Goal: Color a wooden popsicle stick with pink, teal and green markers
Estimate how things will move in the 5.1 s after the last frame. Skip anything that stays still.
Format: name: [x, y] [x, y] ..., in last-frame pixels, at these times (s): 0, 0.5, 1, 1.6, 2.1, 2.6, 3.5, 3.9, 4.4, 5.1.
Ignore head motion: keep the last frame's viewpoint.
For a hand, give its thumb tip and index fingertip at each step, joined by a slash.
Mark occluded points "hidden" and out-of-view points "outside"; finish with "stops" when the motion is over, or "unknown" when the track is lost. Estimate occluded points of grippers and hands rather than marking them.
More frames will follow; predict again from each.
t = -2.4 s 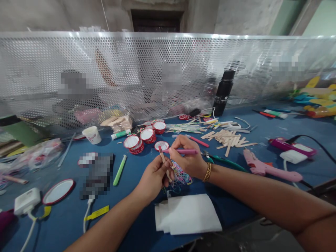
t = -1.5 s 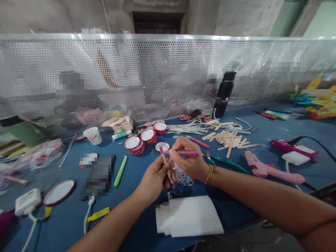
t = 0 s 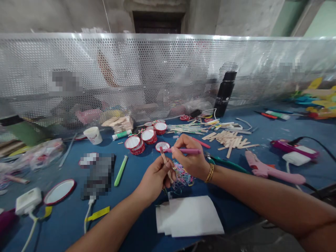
left hand: [175, 159]/[172, 168] [176, 160]/[172, 169] [176, 160]/[172, 168] [176, 159]/[172, 167] [176, 160]/[172, 168] [175, 159]/[172, 168] [178, 165]/[171, 169] [176, 169]/[171, 169] [176, 161]/[171, 171] [175, 160]/[171, 170]

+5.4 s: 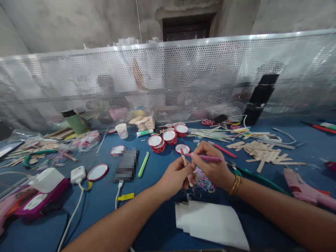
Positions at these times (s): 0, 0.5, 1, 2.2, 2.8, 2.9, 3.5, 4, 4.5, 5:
left hand: [200, 161]/[193, 170] [193, 159]/[192, 168] stops

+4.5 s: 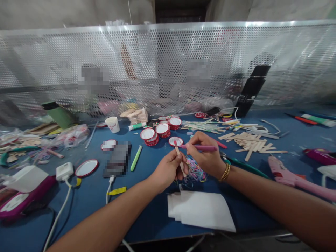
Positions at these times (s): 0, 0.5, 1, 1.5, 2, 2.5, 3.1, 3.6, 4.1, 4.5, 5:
pink marker: [198, 148] [197, 149] [198, 148] [198, 147] [196, 147] [197, 145] [197, 143] [194, 147] [194, 145] [197, 133] [199, 143]
left hand: [184, 152]/[186, 161] [185, 152]/[185, 161] [185, 151]/[185, 161] [188, 152]/[185, 160] [188, 151]/[185, 160] [185, 150]/[185, 159] [184, 147]/[184, 158] [186, 148]/[184, 165] [185, 146]/[183, 162] [185, 149]/[181, 159] [183, 147]/[180, 157]
right hand: [188, 144]/[192, 149] [187, 145]/[191, 149] [188, 144]/[192, 150] [188, 143]/[192, 148] [187, 144]/[191, 149] [187, 140]/[191, 146] [183, 144]/[186, 140] [183, 151]/[184, 144] [184, 152]/[183, 142] [191, 131]/[184, 128] [188, 139]/[189, 144]

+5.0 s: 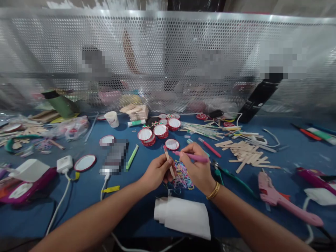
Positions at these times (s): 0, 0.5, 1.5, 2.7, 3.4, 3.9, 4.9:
pink marker: [192, 156] [192, 164] [191, 162] [187, 165] [189, 164] [190, 165] [188, 167]
left hand: [176, 157]/[173, 165] [177, 157]/[175, 167] [177, 158]/[175, 170] stops
right hand: [182, 151]/[183, 156] [185, 157]/[186, 161] [184, 156]/[184, 160] [183, 160]/[183, 162] [185, 158]/[185, 161] [185, 160]/[185, 163] [183, 162]/[183, 163]

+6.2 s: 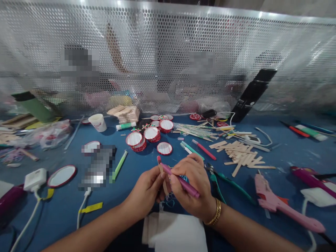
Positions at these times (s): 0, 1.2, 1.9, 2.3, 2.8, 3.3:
wooden popsicle stick with pink tip: [163, 175] [164, 177] [165, 180] stops
pink marker: [181, 181] [199, 147] [198, 151] [200, 154] stops
left hand: [168, 171]/[167, 185] [174, 171]/[170, 182] stops
right hand: [175, 175]/[174, 178] [203, 149]/[203, 148] [201, 150]/[203, 150] [206, 148]/[210, 147] stops

